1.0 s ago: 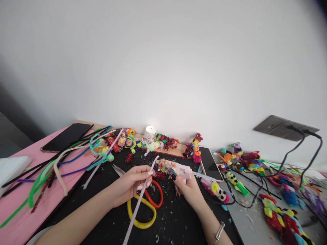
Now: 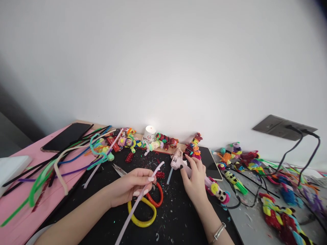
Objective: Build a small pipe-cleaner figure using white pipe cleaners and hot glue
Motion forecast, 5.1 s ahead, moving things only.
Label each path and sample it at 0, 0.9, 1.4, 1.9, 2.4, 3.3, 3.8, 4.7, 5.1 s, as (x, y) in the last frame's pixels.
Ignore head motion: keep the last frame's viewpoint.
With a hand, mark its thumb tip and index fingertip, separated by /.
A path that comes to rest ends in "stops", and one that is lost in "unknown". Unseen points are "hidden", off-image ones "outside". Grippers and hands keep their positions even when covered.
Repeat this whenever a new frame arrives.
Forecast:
pale pinkish-white pipe cleaner: (136, 203) (133, 214) (130, 216) (130, 216) (130, 216) (128, 215) (130, 216) (112, 226) (104, 227)
left hand: (155, 180)/(153, 184) (155, 201)/(154, 204) (157, 201)/(154, 204) (156, 201)/(155, 205) (155, 202)/(154, 205) (156, 198)/(154, 201) (157, 194)/(157, 196) (157, 191)/(156, 200) (157, 193)/(155, 202)
right hand: (184, 168)/(184, 159) (172, 178)/(168, 193) (170, 179)/(169, 196) (168, 179)/(170, 197) (167, 180)/(170, 196) (169, 178)/(170, 195) (167, 179)/(170, 195) (166, 180)/(169, 195) (164, 182)/(168, 198)

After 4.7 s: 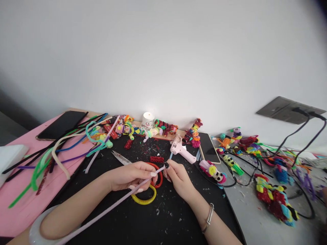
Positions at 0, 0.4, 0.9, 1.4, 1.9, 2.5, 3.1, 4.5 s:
pale pinkish-white pipe cleaner: (114, 205) (107, 206) (103, 205) (104, 205) (102, 204) (83, 202) (84, 200) (83, 199)
right hand: (165, 164)/(169, 178) (163, 166)/(168, 180) (164, 167)/(167, 179) (164, 168)/(168, 177) (165, 168)/(166, 177) (165, 168)/(161, 180) stops

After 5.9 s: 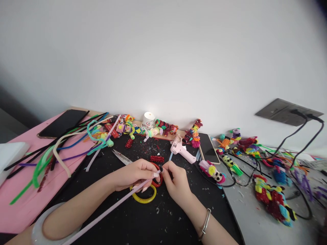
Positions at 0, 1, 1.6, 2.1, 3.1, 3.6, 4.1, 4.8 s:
pale pinkish-white pipe cleaner: (114, 206) (135, 199) (139, 193) (139, 193) stops
pink hot glue gun: (181, 149) (181, 149) (180, 155) stops
left hand: (158, 175)/(159, 182) (156, 159)/(153, 166) (154, 158)/(156, 164) (156, 160)/(156, 166) stops
right hand: (163, 168)/(163, 177) (183, 157)/(185, 146) (172, 160)/(170, 152) (170, 162)/(168, 157) (170, 160)/(168, 157) (171, 160)/(168, 158) (171, 160)/(169, 160) (174, 159)/(171, 158)

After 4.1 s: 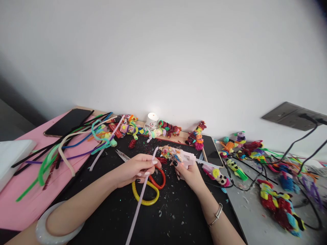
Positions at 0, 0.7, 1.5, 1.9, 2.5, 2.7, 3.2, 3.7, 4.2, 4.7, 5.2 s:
pale pinkish-white pipe cleaner: (142, 195) (140, 195) (127, 202) (128, 201) (126, 202) (126, 202) (131, 163) (90, 168) (102, 162) (107, 162) (100, 162)
left hand: (157, 163)/(159, 168) (157, 161)/(160, 168) (160, 172)/(166, 184) (160, 176)/(166, 189) (159, 180)/(166, 193) (160, 179)/(166, 193) (163, 168)/(166, 166) (162, 161)/(155, 171) (161, 162)/(154, 171) (162, 163)/(157, 172) (162, 165)/(156, 172)
right hand: (174, 162)/(172, 162) (177, 161)/(174, 159) (177, 161)/(170, 158) (169, 167)/(164, 165) (168, 168)/(166, 168) (167, 168)/(166, 168) (177, 158)/(176, 162) (169, 166)/(167, 165) (168, 167)/(167, 167) (169, 167)/(166, 168) (168, 168)/(165, 171)

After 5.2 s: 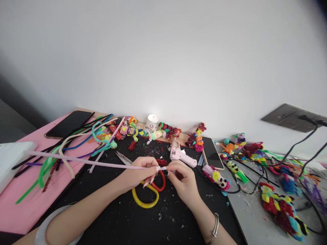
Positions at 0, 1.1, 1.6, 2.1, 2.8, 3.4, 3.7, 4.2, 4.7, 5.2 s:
pale pinkish-white pipe cleaner: (100, 164) (86, 181) (86, 178) (87, 196) (87, 166) (85, 169) (90, 162) (85, 177) (88, 203) (86, 171)
left hand: (162, 167)/(156, 174) (159, 173)/(155, 178) (159, 170)/(155, 178) (159, 172)/(156, 180) (161, 164)/(156, 173) (160, 165)/(156, 173) (161, 165)/(156, 173) (160, 165)/(155, 174) (158, 169)/(155, 177) (159, 164)/(155, 173)
right hand: (168, 170)/(165, 173) (166, 174)/(159, 176) (166, 173)/(159, 175) (165, 174)/(158, 177) (169, 169)/(163, 168) (168, 170)/(164, 171) (168, 170)/(165, 170) (168, 171)/(163, 174) (166, 175)/(158, 177) (166, 171)/(162, 170)

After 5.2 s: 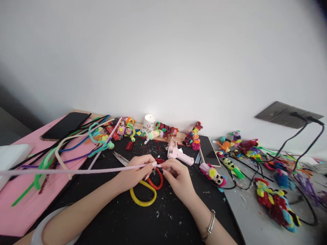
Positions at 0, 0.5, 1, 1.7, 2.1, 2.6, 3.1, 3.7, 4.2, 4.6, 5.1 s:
pale pinkish-white pipe cleaner: (83, 171) (117, 200) (122, 201) (110, 183) (117, 206) (119, 209) (125, 208) (138, 206) (134, 199) (144, 192) (144, 192)
left hand: (156, 163)/(152, 172) (160, 173)/(160, 178) (158, 174)/(158, 177) (156, 164)/(160, 173) (160, 174)/(156, 181) (159, 178)/(155, 182) (156, 176)/(148, 183) (160, 173)/(148, 183) (157, 161)/(153, 171) (154, 154)/(152, 161) (155, 156)/(154, 163)
right hand: (163, 170)/(159, 169) (166, 167)/(165, 179) (164, 169)/(168, 180) (171, 164)/(172, 173) (163, 169)/(163, 178) (162, 171)/(164, 181) (164, 169)/(166, 180) (166, 166)/(168, 178) (182, 160)/(179, 148) (180, 157)/(179, 149) (172, 162)/(172, 161)

